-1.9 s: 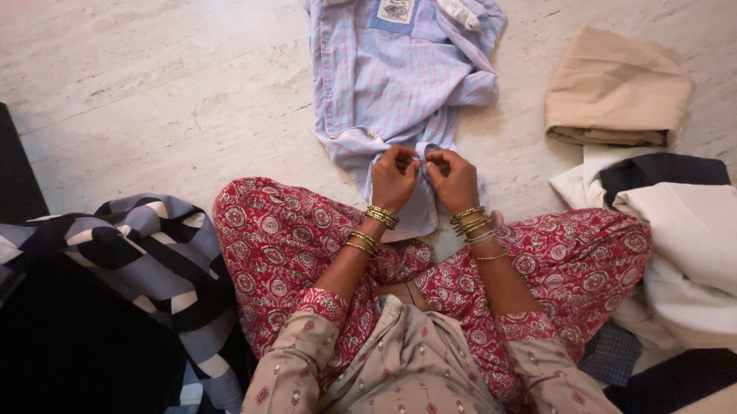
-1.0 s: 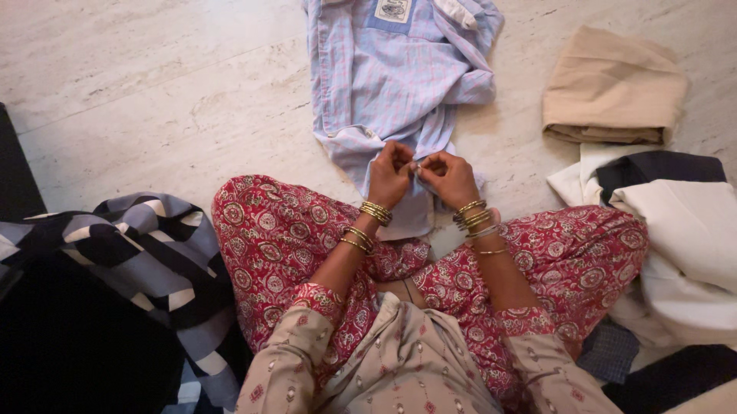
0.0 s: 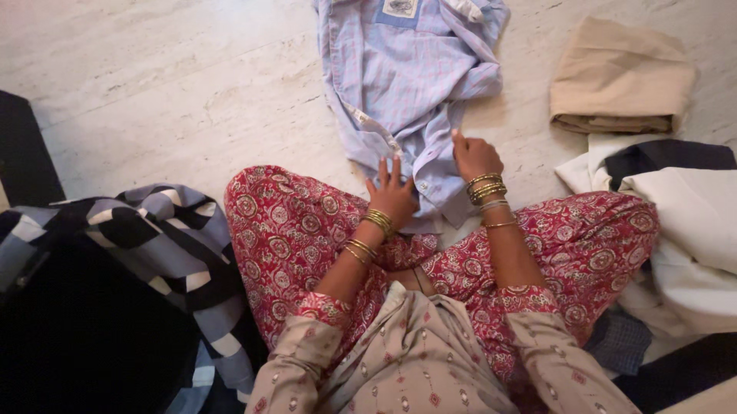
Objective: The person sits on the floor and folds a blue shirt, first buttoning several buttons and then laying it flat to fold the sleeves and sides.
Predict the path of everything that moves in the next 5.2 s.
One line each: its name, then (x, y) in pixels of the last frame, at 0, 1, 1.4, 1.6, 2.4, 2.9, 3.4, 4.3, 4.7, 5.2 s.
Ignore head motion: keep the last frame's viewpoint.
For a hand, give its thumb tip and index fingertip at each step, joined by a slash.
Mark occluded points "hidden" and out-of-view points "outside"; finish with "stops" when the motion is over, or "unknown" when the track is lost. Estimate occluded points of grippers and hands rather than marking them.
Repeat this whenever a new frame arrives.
light blue striped shirt: (408, 87) (413, 96) (414, 100) (415, 101) (410, 98) (408, 88) (407, 93) (407, 97) (408, 97) (413, 104)
left hand: (415, 201)/(414, 172) (412, 181)/(411, 169) (420, 198)/(419, 196) (421, 200)/(420, 197) (408, 153)/(395, 149) (409, 141)/(396, 142) (397, 146)/(394, 147) (413, 149)/(402, 151) (410, 147)/(395, 152) (425, 175)/(414, 180)
right hand: (453, 132)/(460, 153) (462, 159)/(455, 148) (449, 155)/(447, 148) (440, 164)/(437, 152) (425, 152)/(440, 142) (417, 147)/(430, 139) (422, 149)/(432, 140) (413, 155)/(425, 150) (412, 156)/(425, 148) (453, 169)/(460, 153)

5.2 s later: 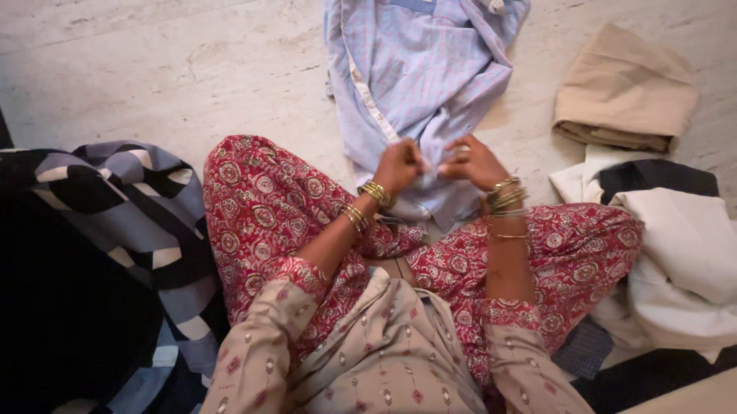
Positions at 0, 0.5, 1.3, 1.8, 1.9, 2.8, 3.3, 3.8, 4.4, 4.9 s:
light blue striped shirt: (416, 85) (421, 87) (413, 78) (414, 71) (410, 68) (407, 63) (409, 65) (425, 72) (420, 76) (414, 72)
left hand: (419, 161)/(408, 165) (404, 147)/(405, 147) (412, 148)/(408, 146) (421, 145)/(416, 144) (414, 142)/(410, 140) (405, 133)/(403, 129) (413, 137)/(410, 133) (411, 144)/(409, 144) (403, 154)/(403, 151) (405, 149)/(401, 146)
right hand: (449, 158)/(459, 142) (460, 158)/(457, 172) (447, 134)/(450, 124) (430, 141)/(438, 139) (424, 139)/(433, 137) (422, 139)/(423, 134) (418, 144)/(424, 137) (417, 157)/(429, 150) (415, 165)/(422, 159) (414, 158)/(422, 154)

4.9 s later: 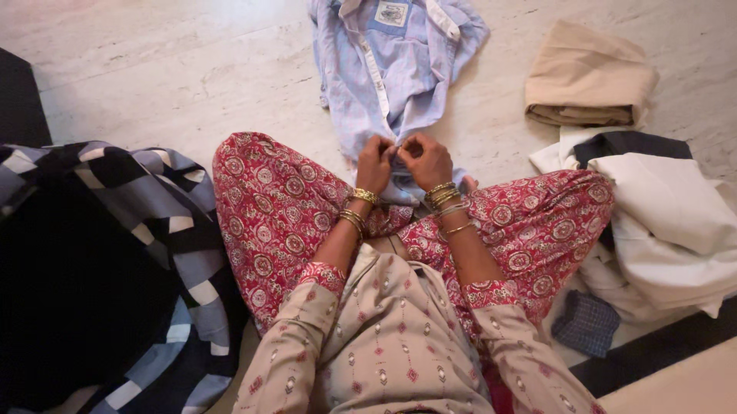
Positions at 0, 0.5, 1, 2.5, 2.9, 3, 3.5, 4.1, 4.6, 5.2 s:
light blue striped shirt: (393, 83) (393, 86) (401, 83) (403, 96) (397, 95) stops
right hand: (399, 152)/(406, 148) (398, 147)/(404, 142) (403, 150)/(411, 145) (448, 132)/(450, 131) (448, 135)/(456, 129) (448, 134)/(457, 127) (446, 125)/(464, 118) (399, 139)/(413, 131) (401, 141)/(409, 132) (397, 146)/(406, 136)

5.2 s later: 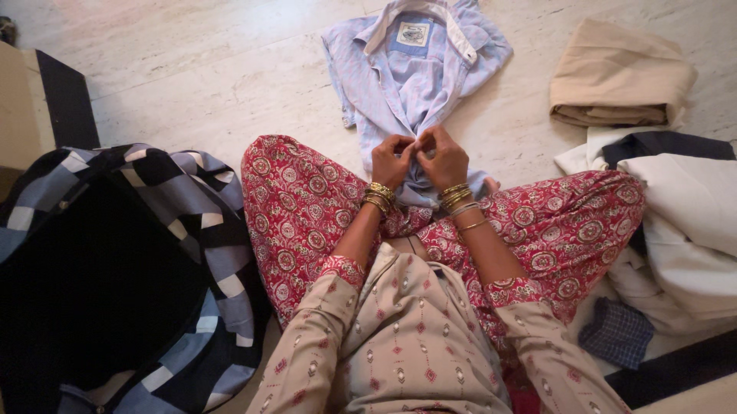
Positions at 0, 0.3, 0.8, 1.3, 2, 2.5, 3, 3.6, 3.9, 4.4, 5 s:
light blue striped shirt: (413, 98) (413, 98) (412, 99) (416, 109) (419, 110) (420, 137) (415, 138) (415, 135) (415, 134) stops
left hand: (412, 143)/(412, 141) (410, 143)/(411, 142) (406, 143)/(401, 138) (424, 155)/(417, 148) (387, 136)/(378, 133) (399, 185)/(398, 179) (398, 169)/(392, 166) (405, 166)/(402, 165) (407, 170)/(406, 168) stops
right hand: (416, 148)/(425, 138) (412, 149)/(425, 136) (416, 144)/(435, 134) (451, 128)/(450, 133) (447, 129)/(452, 125) (409, 189)/(415, 183) (414, 175)/(425, 168) (415, 172)/(420, 168) (417, 177)/(420, 171) (413, 181)/(420, 177) (407, 180)/(415, 171)

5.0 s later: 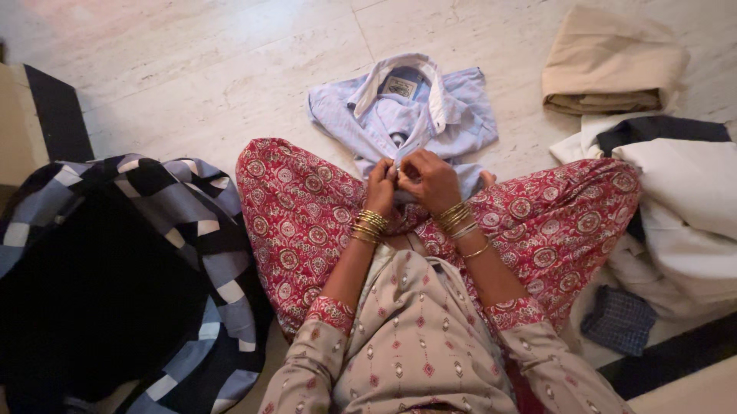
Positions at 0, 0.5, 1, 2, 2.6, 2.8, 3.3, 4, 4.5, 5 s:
light blue striped shirt: (404, 124) (408, 130) (410, 132) (417, 116) (413, 124) (418, 116) (417, 103) (420, 108) (420, 116) (418, 105)
left hand: (396, 168)/(400, 170) (413, 171)/(412, 172) (402, 145)/(384, 158) (399, 72)/(400, 72) (412, 103)/(408, 97) (414, 102)/(408, 98) (416, 86)/(412, 84) (425, 101)/(421, 96) stops
right hand: (399, 175)/(407, 166) (428, 149)/(427, 162) (441, 150)/(449, 141) (439, 96)/(450, 109) (434, 104)/(433, 115) (477, 75)/(470, 82) (452, 98)/(448, 99) (450, 96)/(454, 98) (480, 99)/(472, 100) (463, 76)/(473, 78)

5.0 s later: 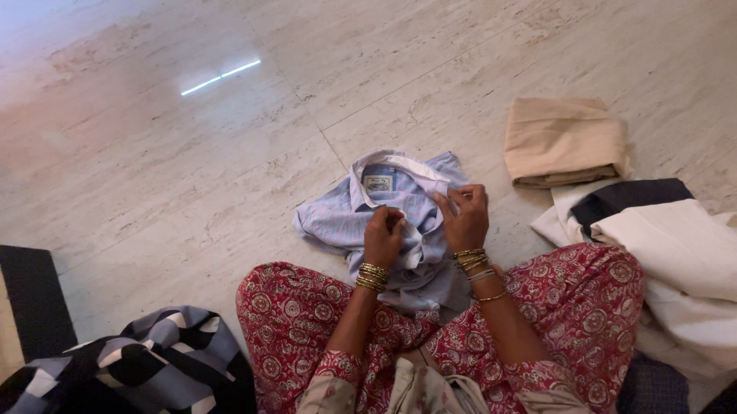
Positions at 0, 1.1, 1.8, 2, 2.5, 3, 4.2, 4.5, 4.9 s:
right hand: (434, 197)/(446, 197) (409, 214)/(412, 212) (411, 214)/(412, 216) (413, 213)/(413, 216) (411, 216)/(415, 213) (410, 222)/(408, 224) stops

